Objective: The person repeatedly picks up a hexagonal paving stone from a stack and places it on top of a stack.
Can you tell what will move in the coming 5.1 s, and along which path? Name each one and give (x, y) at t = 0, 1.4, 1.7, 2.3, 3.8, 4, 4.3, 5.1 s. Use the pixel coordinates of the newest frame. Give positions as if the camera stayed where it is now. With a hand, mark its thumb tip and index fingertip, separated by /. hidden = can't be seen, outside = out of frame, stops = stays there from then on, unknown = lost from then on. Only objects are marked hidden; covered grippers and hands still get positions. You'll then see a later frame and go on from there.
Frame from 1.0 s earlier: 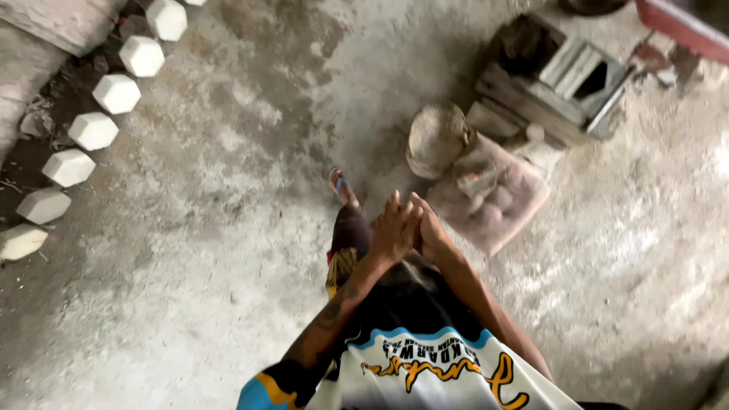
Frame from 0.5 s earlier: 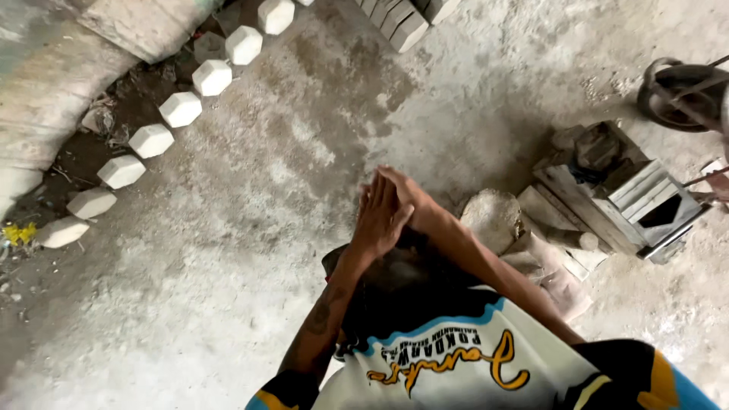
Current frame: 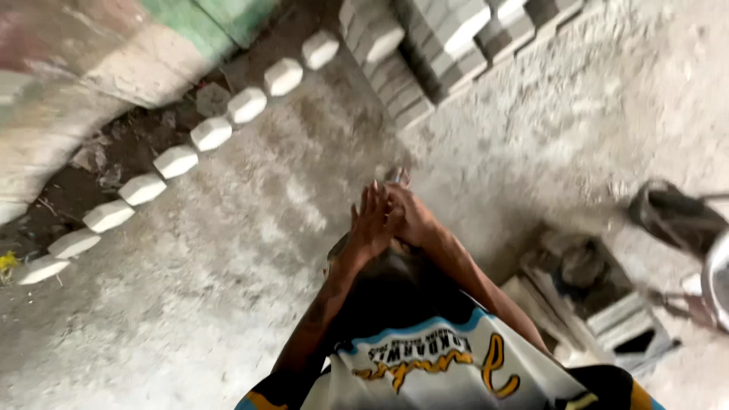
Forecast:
small stack of dark hexagonal paving stones: (374, 31) (374, 31) (377, 35) (385, 29) (265, 392) outside outside outside
left hand: (404, 208)/(390, 185) (353, 30)/(356, 49) (359, 35)/(364, 51) (340, 32)/(347, 46) outside outside outside outside
right hand: (392, 177)/(375, 189) (399, 13)/(398, 20) (406, 16)/(409, 32) outside outside outside outside outside

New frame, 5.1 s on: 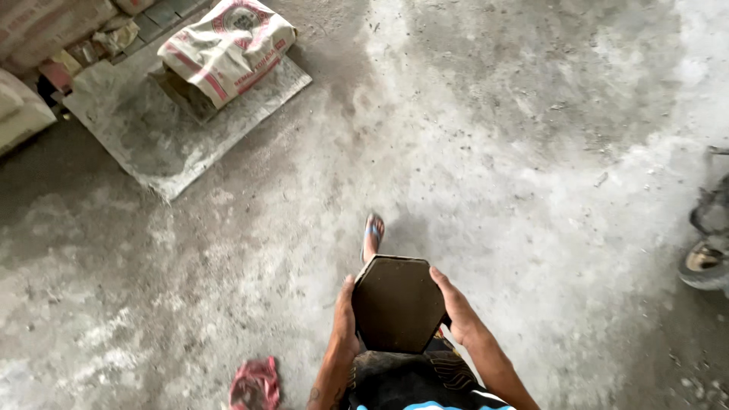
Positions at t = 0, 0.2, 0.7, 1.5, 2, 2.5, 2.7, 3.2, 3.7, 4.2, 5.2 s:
small stack of dark hexagonal paving stones: (398, 303) (389, 184) outside outside outside outside outside outside outside outside outside
left hand: (350, 279)/(371, 279) (344, 157)/(356, 168) outside outside outside outside outside outside outside outside outside
right hand: (436, 271)/(430, 270) (419, 137)/(417, 156) outside outside outside outside outside outside outside outside outside

